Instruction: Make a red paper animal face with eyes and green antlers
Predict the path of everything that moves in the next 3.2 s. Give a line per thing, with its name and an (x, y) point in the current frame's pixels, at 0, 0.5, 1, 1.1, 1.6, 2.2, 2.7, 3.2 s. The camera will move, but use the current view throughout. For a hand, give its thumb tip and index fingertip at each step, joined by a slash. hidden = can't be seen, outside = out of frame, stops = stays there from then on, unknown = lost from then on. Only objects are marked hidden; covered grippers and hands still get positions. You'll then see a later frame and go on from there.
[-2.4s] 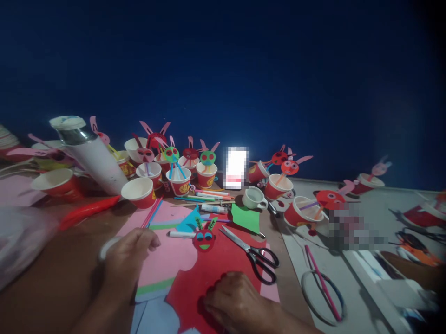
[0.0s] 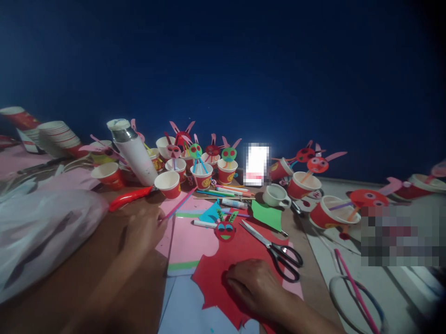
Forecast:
bunch of pink and blue straws: (176, 208) (168, 237) (197, 246) (197, 251) (202, 250) (210, 271) (223, 275) (226, 280)
left hand: (164, 218)/(163, 223) (209, 242)/(206, 244) unknown
right hand: (232, 280)/(233, 289) (242, 260)/(235, 262) (246, 250)/(243, 262) (245, 248)/(245, 264) (245, 244)/(246, 261) (252, 249)/(259, 263) (244, 253)/(245, 258) (244, 248)/(248, 261)

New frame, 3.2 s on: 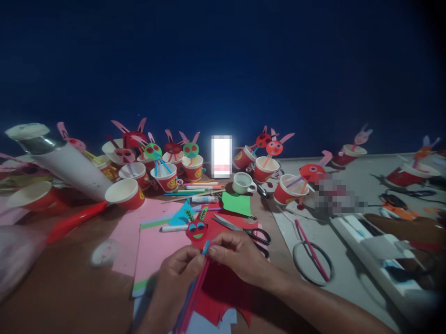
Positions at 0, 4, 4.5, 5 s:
bunch of pink and blue straws: (194, 285) (198, 280) (198, 283) (194, 243)
right hand: (208, 248)/(214, 259) (206, 253)/(210, 261) (205, 254)/(210, 261) (224, 222)/(222, 228)

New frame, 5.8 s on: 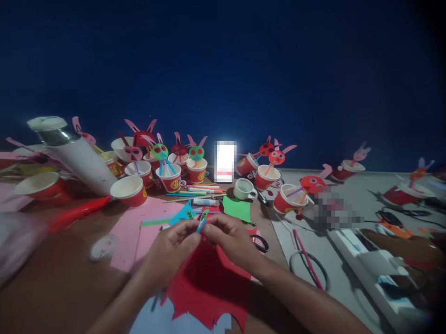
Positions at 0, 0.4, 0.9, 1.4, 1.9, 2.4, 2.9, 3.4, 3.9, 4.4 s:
bunch of pink and blue straws: (183, 258) (169, 255) (166, 252) (168, 253) (167, 253) (174, 258) (179, 266) stops
red paper face with green antlers: (196, 230) (196, 230) (196, 230) (196, 230) (193, 230) (196, 210) (193, 214) (192, 217) (190, 220) (190, 220)
left hand: (201, 233)/(202, 226) (182, 225)/(183, 230) (174, 224)/(173, 219) (176, 225)/(175, 220) (174, 224)/(173, 219) (183, 227)/(182, 222) (194, 235)/(196, 233) (195, 236)/(195, 235) (196, 235)/(196, 233) (194, 233)/(195, 236)
right hand: (205, 224)/(204, 231) (207, 220)/(205, 230) (210, 231)/(214, 246) (208, 230)/(211, 243) (207, 230)/(210, 241) (210, 212)/(214, 224) (205, 215)/(210, 225) (203, 217)/(208, 228) (202, 220)/(208, 231) (202, 222)/(207, 232)

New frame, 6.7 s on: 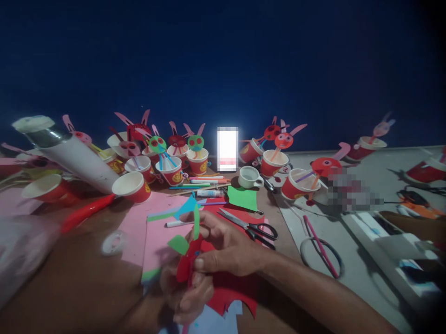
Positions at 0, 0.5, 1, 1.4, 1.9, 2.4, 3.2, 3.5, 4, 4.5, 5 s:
bunch of pink and blue straws: (191, 289) (197, 275) (192, 268) (188, 264) (185, 263) (184, 261) (171, 258) (177, 257) (163, 298) (174, 288) (170, 290)
red paper face with green antlers: (192, 258) (199, 227) (202, 219) (197, 218) (195, 217) (194, 216) (187, 213) (191, 213) (203, 251) (210, 256) (210, 257)
left hand: (184, 265)/(181, 285) (197, 236)/(208, 239) (205, 232)/(205, 227) (201, 229)/(201, 234) (199, 227)/(197, 232) (197, 225)/(194, 232) (188, 222)/(184, 229) (192, 220)/(192, 229) (198, 258)/(194, 269) (203, 264)/(198, 273) (204, 266)/(197, 269)
right hand: (198, 269)/(180, 222) (199, 232)/(200, 198) (201, 222)/(208, 195) (208, 208)/(204, 203) (205, 213)/(209, 219) (205, 213)/(208, 218) (215, 200)/(217, 208) (212, 215)/(217, 222) (225, 210)/(228, 215) (225, 258)/(216, 258) (219, 288)/(207, 278)

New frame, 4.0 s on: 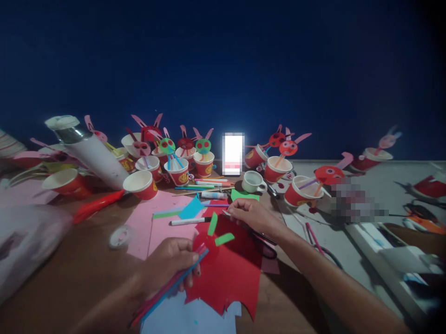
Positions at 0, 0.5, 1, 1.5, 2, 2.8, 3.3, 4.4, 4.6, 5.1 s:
bunch of pink and blue straws: (173, 283) (180, 278) (176, 279) (174, 278) (174, 278) (177, 273) stops
red paper face with green antlers: (207, 248) (213, 254) (212, 257) stops
left hand: (202, 254)/(198, 265) (206, 261)/(200, 270) (207, 263)/(200, 266) (211, 263)/(202, 267) (202, 264)/(200, 275) (179, 232)/(164, 249) (167, 248)/(173, 247) (194, 267)/(201, 264) stops
right hand: (230, 210)/(232, 216) (228, 256)/(219, 255) (220, 286)/(209, 276) (224, 282)/(211, 275) (225, 282)/(211, 275) (221, 279)/(210, 275) (221, 278)/(208, 274) (236, 241)/(226, 236) (239, 234)/(231, 229) (238, 233)/(231, 231)

